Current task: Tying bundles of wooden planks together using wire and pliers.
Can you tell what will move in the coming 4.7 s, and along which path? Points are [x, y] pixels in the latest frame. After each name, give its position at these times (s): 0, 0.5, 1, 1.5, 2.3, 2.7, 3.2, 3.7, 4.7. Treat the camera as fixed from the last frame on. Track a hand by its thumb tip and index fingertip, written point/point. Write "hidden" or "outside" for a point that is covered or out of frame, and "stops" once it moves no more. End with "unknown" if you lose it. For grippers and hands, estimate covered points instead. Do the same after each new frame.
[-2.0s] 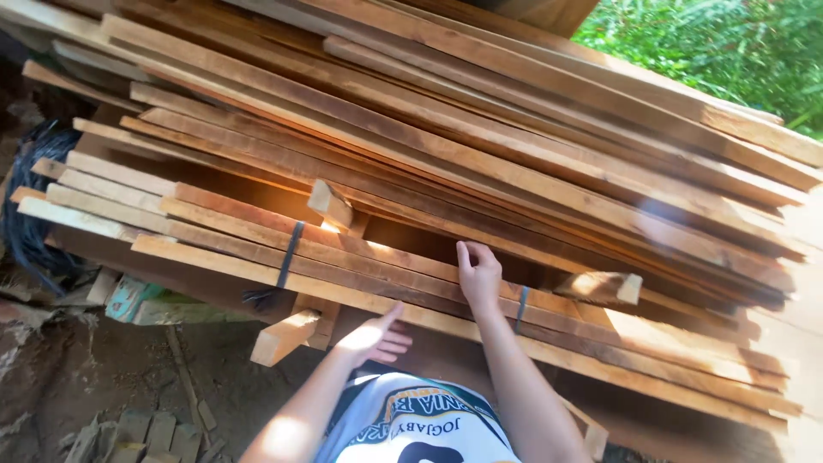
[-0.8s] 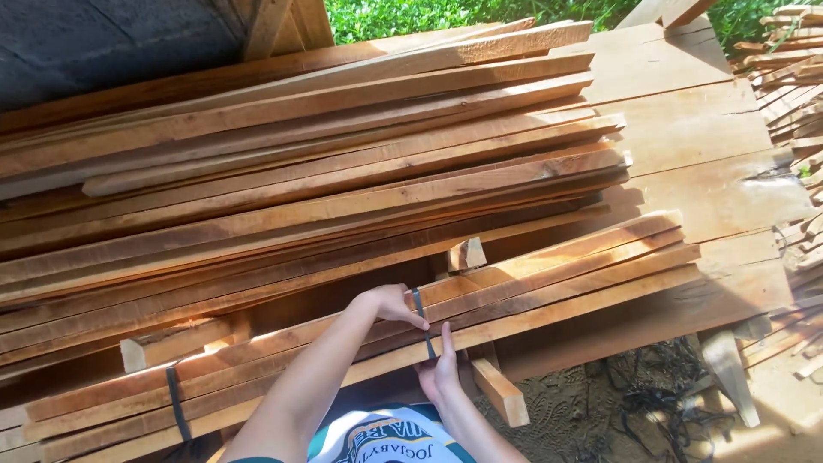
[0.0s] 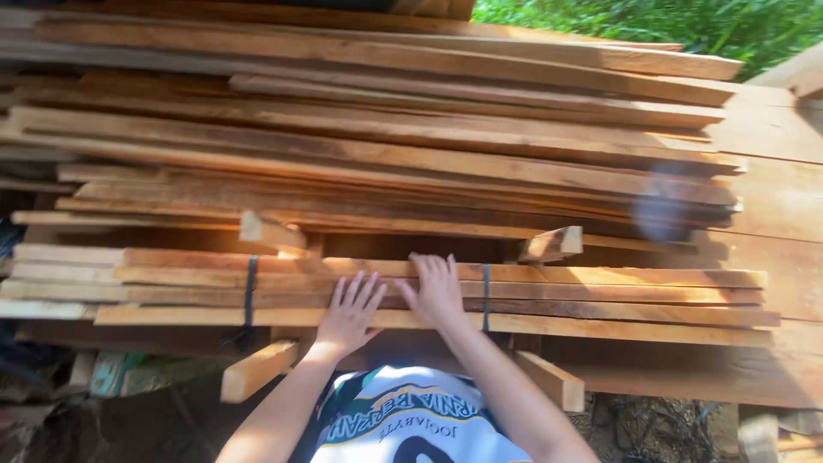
bundle of wooden planks tied with two black straps: [369, 293] [369, 293] [369, 293] [353, 302] [323, 295] [359, 301] [365, 308] [361, 305] [363, 320]
left hand: [377, 332]/[381, 286] [373, 331]/[384, 294] [289, 394]/[299, 390] [180, 297]/[186, 316] [164, 338]/[199, 333] [271, 381]/[284, 375] [333, 301]/[353, 320] [337, 301]/[356, 302] [463, 350]/[467, 294]
right hand: [396, 288]/[413, 259] [382, 281]/[408, 268] [258, 290]/[257, 277] [191, 306]/[221, 280] [246, 293]/[243, 276] [405, 270]/[431, 265] [418, 286]/[436, 273] [429, 321]/[445, 278] [535, 336]/[537, 282]

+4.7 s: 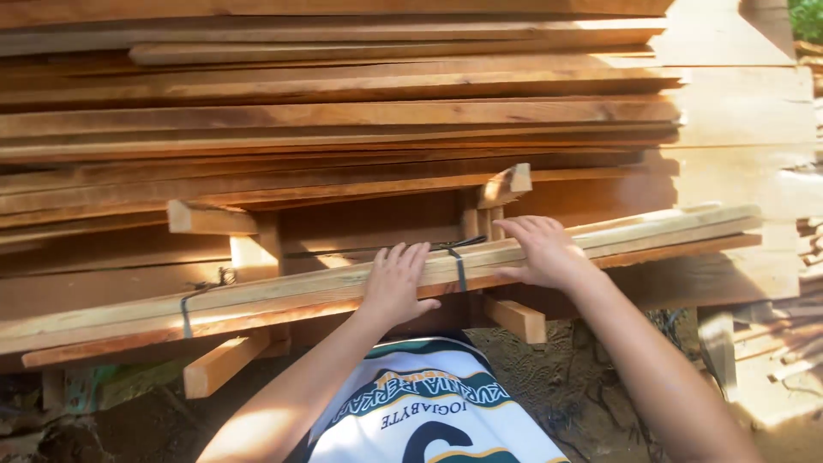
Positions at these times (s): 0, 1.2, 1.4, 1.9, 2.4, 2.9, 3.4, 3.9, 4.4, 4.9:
bundle of wooden planks tied with two black straps: [324, 292] [332, 297] [331, 299] [324, 299] [315, 316] [314, 311] [329, 304] [330, 305] [322, 283] [327, 287]
left hand: [432, 304]/[428, 249] [435, 305]/[436, 264] [451, 318]/[448, 310] [431, 303]/[420, 283] [247, 345]/[274, 337] [208, 347]/[240, 332] [230, 336]/[253, 320] [288, 299]/[306, 299] [296, 287]/[305, 301] [296, 289]/[307, 299]
right hand: [498, 279]/[494, 226] [507, 294]/[514, 262] [483, 269]/[487, 253] [401, 275]/[423, 272] [305, 300]/[326, 281] [249, 319]/[278, 297] [305, 266]/[327, 273] [342, 266]/[379, 270] [337, 250]/[370, 248] [345, 245]/[376, 243]

